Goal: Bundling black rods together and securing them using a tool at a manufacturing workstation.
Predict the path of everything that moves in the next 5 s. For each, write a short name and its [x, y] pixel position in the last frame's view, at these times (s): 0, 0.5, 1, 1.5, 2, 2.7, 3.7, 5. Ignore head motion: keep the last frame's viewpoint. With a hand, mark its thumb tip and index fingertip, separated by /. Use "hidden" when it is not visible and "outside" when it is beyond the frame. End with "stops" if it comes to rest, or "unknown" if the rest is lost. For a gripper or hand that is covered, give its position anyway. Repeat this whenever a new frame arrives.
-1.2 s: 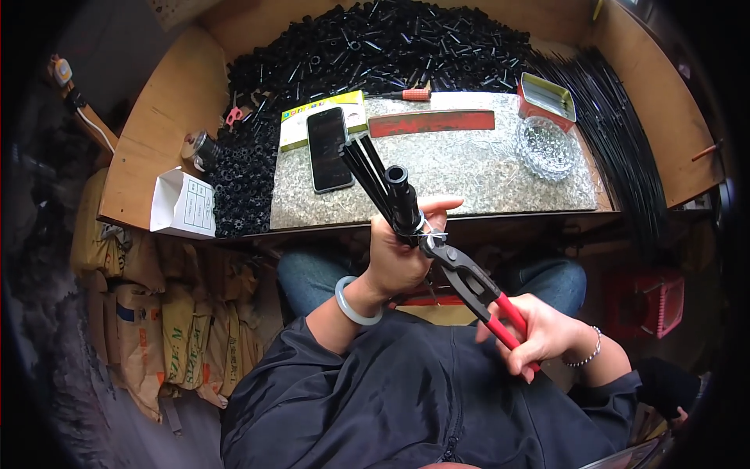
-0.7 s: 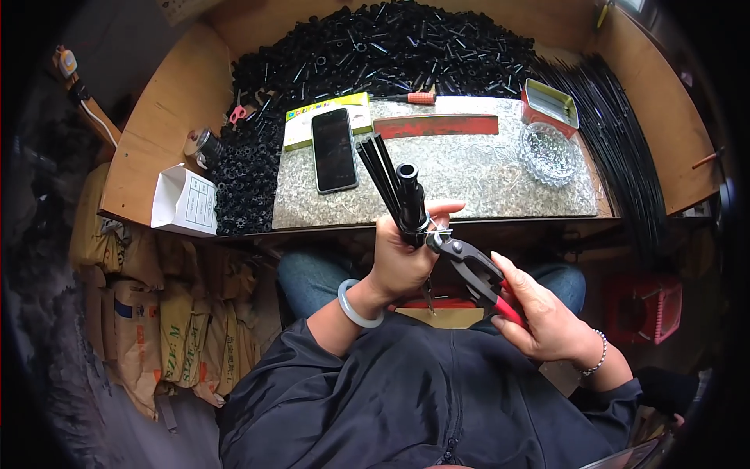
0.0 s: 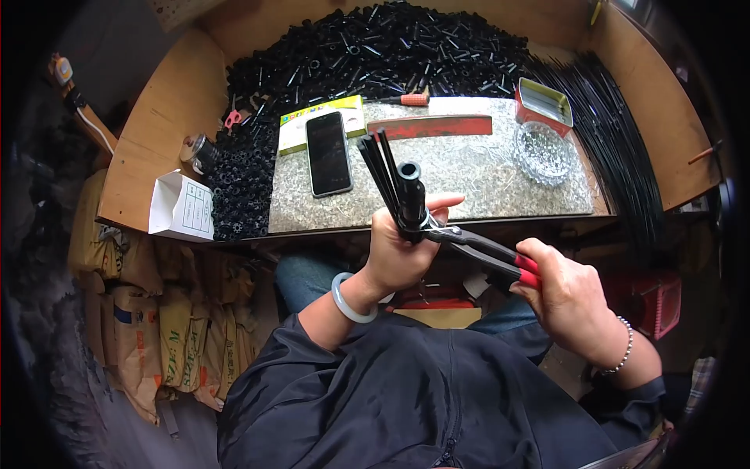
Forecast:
bundle of black rods with tubular plastic hub: [407, 208] [435, 213] [433, 223] [421, 211] [413, 211] [351, 189] [364, 179] [365, 176]
red-handled pincers: [486, 251] [513, 190] [523, 195] [485, 283] [471, 282] [475, 213] [505, 243] [505, 249]
left hand: [444, 222]/[458, 201] [475, 241]/[483, 207] [469, 238]/[478, 210] [458, 210]/[467, 190] [461, 208]/[466, 191] [395, 211]/[406, 196] [420, 187]/[427, 171] [415, 186]/[425, 172]
right hand: [524, 290]/[528, 274] [445, 253]/[453, 230] [454, 251]/[466, 235] [498, 324]/[494, 324] [467, 319]/[474, 319] [469, 267]/[490, 245] [517, 283]/[530, 268] [517, 287]/[530, 273]

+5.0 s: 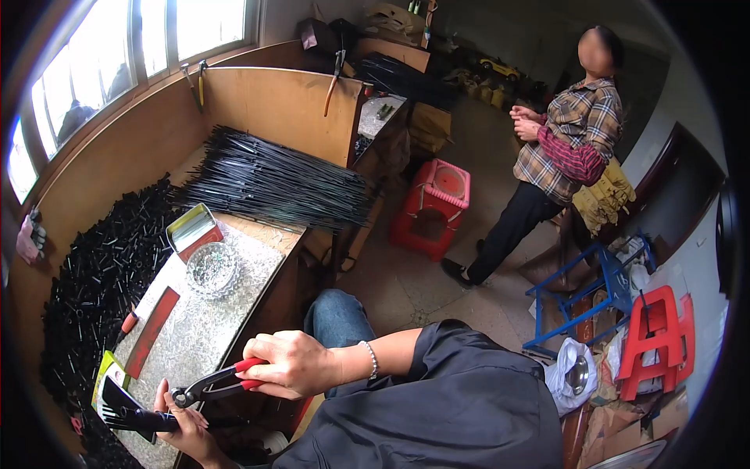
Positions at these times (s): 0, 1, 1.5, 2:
bundle of black rods with tubular plastic hub: [141, 419] [168, 400] [169, 415] [172, 416]
red-handled pincers: [219, 383] [219, 371] [253, 413] [243, 398]
left hand: [163, 396]/[160, 381] [176, 387]/[167, 371] [180, 395]/[174, 379] [183, 398]/[178, 382]
right hand: [258, 388]/[250, 374] [251, 371]/[241, 355] [301, 434]/[292, 424] [320, 437]/[293, 429]

